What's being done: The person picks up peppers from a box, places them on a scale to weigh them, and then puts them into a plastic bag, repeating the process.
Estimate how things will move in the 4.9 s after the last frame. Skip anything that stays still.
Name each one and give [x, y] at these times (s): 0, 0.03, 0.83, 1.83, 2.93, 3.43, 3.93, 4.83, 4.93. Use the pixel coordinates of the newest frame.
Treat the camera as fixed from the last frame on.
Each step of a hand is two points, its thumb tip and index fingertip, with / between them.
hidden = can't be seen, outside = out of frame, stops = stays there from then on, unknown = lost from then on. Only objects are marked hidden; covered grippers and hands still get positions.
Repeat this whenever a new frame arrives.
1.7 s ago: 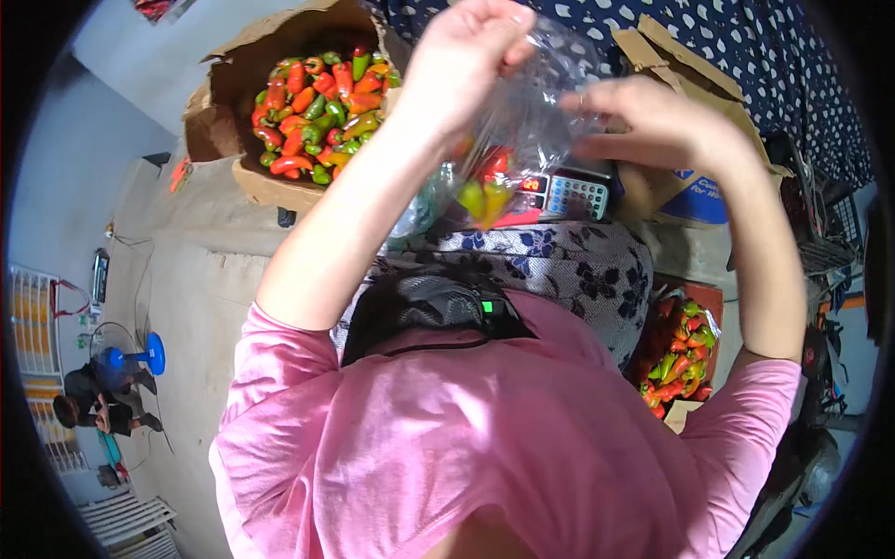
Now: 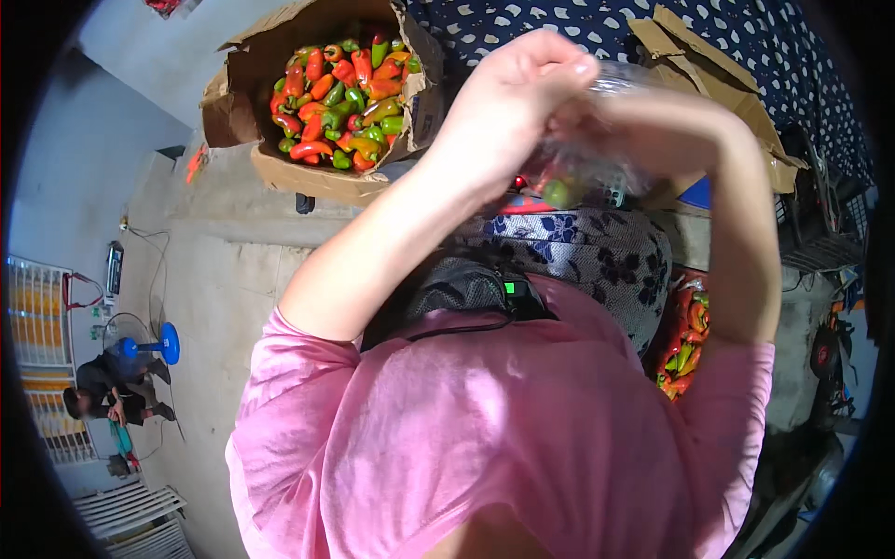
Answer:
clear plastic bag of peppers: [571, 170] [573, 170] [547, 252] [560, 253] [541, 189] [535, 245] [538, 253] [552, 326] [548, 326]
left hand: [582, 68]/[577, 77] [605, 68]/[598, 79] [504, 231]/[502, 127] [602, 163]/[611, 128] [504, 224]/[524, 195] [548, 194]/[553, 182] [375, 74]/[387, 87] [498, 289]/[486, 287] [495, 285]/[483, 281]
right hand: [587, 174]/[577, 166] [605, 193]/[597, 189] [522, 250]/[505, 233] [558, 221]/[555, 187] [561, 148]/[522, 146] [514, 193]/[502, 184] [512, 205]/[519, 234] [502, 315]/[499, 312] [507, 319]/[506, 317]

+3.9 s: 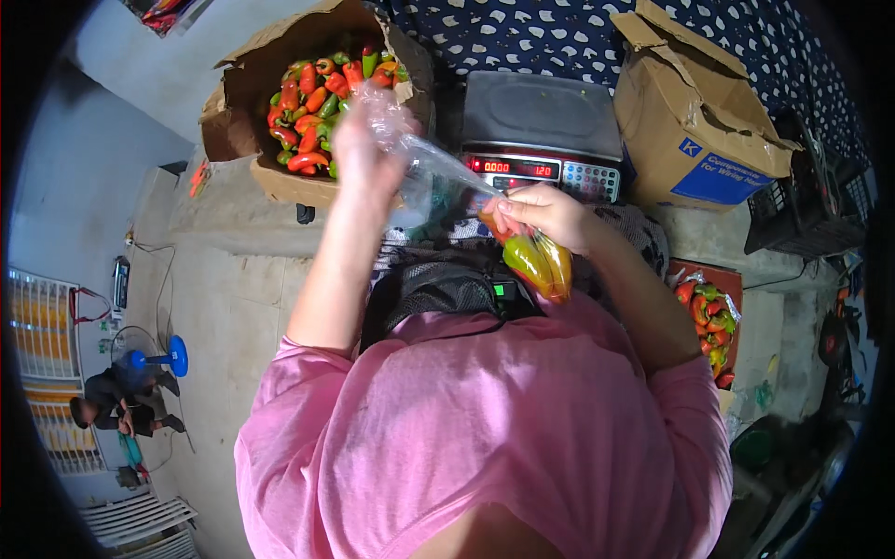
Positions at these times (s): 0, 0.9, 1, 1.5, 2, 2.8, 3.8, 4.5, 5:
clear plastic bag of peppers: [529, 252] [543, 323] [540, 324] [495, 202] [467, 88] [513, 196] hidden [495, 189] [521, 173]
left hand: [362, 84]/[374, 96] [487, 288]/[474, 287] [486, 285]/[474, 281] [518, 236]/[502, 254] [490, 164]/[503, 186] [431, 141]/[433, 170] [522, 104]/[516, 135] [446, 160]/[480, 196] [470, 184]/[462, 155]
right hand: [501, 205]/[510, 234] [495, 315]/[492, 312] [499, 318]/[498, 316] [499, 168]/[494, 158] [476, 103]/[475, 103] [515, 145]/[494, 140] [434, 185]/[441, 151] [513, 133]/[474, 144] [546, 135]/[506, 128]

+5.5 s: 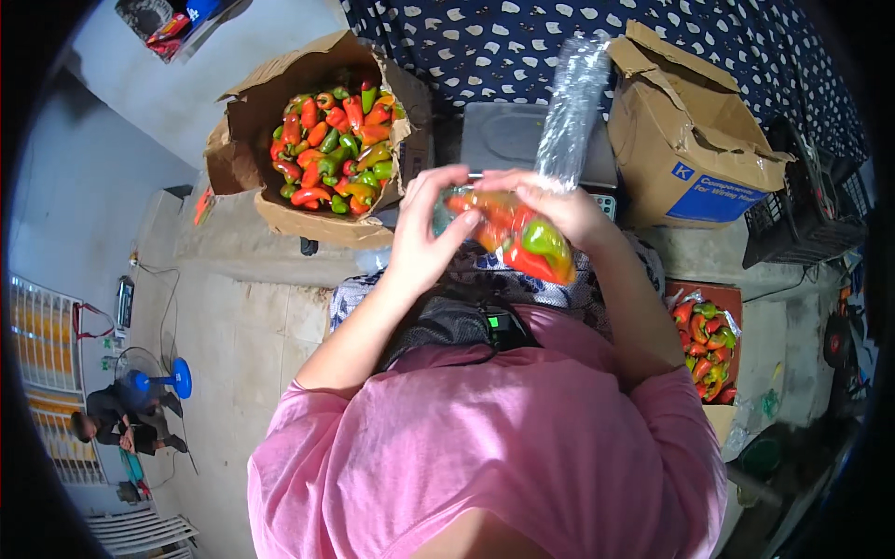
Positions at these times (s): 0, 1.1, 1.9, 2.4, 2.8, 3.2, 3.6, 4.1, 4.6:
clear plastic bag of peppers: [515, 235] [537, 299] [532, 314] [478, 243] [483, 255] [447, 195] [506, 259] [488, 263] [490, 270]
left hand: [472, 217]/[463, 176] [505, 286]/[491, 269] [482, 290]/[474, 282] [485, 258]/[495, 254] [456, 226]/[442, 232] [512, 246]/[524, 263] [476, 227]/[462, 221] [481, 220]/[475, 207] [480, 222]/[475, 223]
right hand: [517, 188]/[484, 188] [511, 281]/[502, 290] [505, 267]/[482, 266] [478, 195]/[441, 177] [500, 213]/[492, 207] [491, 175]/[483, 198] [510, 212]/[495, 207] [494, 219]/[498, 216] [496, 235]/[499, 232]

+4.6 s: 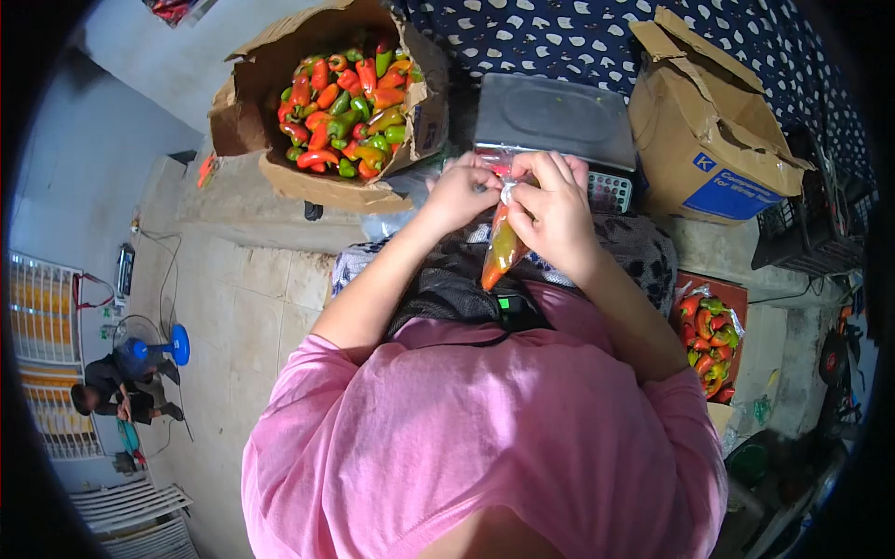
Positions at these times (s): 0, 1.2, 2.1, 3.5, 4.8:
clear plastic bag of peppers: [505, 243] [490, 235] [499, 218] [518, 206] [532, 259]
left hand: [497, 194]/[491, 195] [498, 209]/[493, 201] [520, 193]/[528, 189] [502, 195]/[497, 181] [525, 246]/[525, 241]
right hand: [515, 208]/[518, 204] [516, 210]/[517, 201] [513, 159]/[515, 172] [546, 150]/[538, 167] [549, 237]/[546, 263]

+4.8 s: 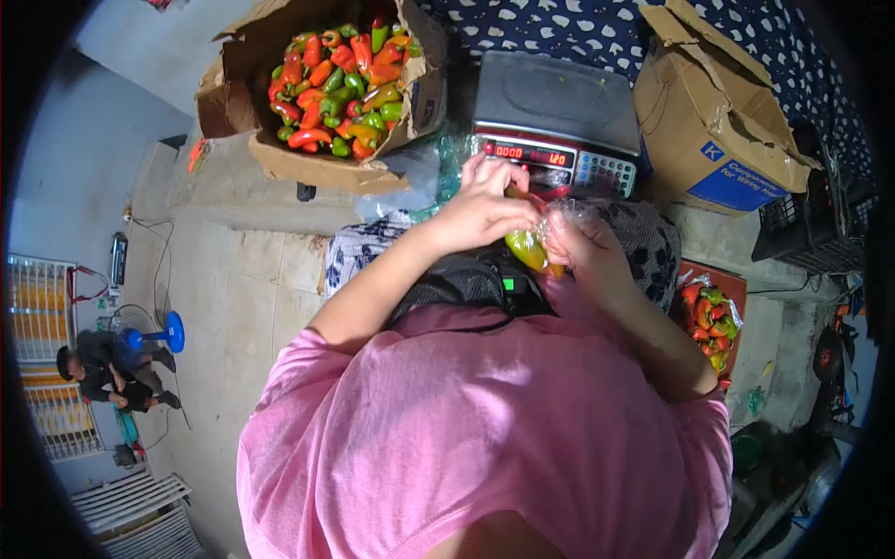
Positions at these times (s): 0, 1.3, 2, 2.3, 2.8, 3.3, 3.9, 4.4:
clear plastic bag of peppers: [534, 243] [676, 321] [529, 184] [503, 242] [524, 263] [509, 198] [466, 187] [467, 188]
red-handled knife: hidden [537, 190] [537, 190] [537, 190] [537, 190] [553, 195] [524, 188] [524, 167]
left hand: [526, 229]/[526, 223] [452, 252]/[451, 256] [338, 247]/[343, 248] [513, 206]/[518, 209] [523, 255]/[520, 247] [498, 193]/[500, 197] [396, 178]/[418, 208] [441, 197]/[427, 196]
right hand: [554, 221]/[549, 248] [621, 375]/[617, 365] [567, 191]/[562, 205] [512, 151]/[496, 177] [529, 255]/[545, 284] [535, 180]/[534, 174] [549, 175]/[543, 168] [540, 175]/[536, 154]

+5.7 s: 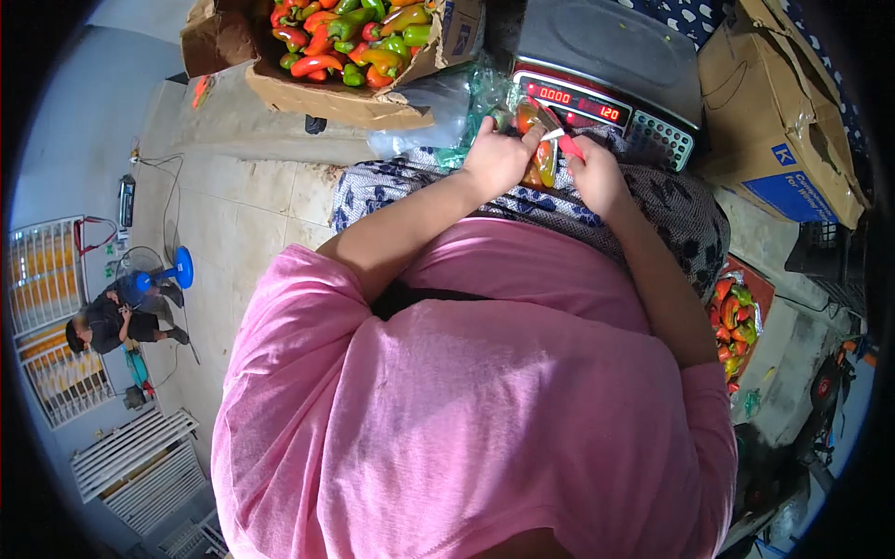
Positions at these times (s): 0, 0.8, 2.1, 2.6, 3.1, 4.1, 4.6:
red-handled knife: [558, 134] [604, 142] [604, 142] [604, 142] [595, 142] [684, 118] [675, 108]
stack of clear plastic bags: [422, 120] [422, 120] [422, 120] [422, 120] [422, 120] [465, 105] [460, 116]
left hand: [518, 153]/[536, 129] [462, 147]/[464, 141] [491, 156]/[488, 142] [467, 144]/[476, 132] [401, 154]/[387, 122] [483, 170]/[487, 136] [347, 34]/[321, 17]
right hand: [570, 150]/[568, 145] [546, 152]/[549, 150] [728, 178]/[732, 177] [691, 170]/[699, 152] [629, 147]/[625, 136] [659, 129]/[670, 129] [647, 115]/[642, 98]

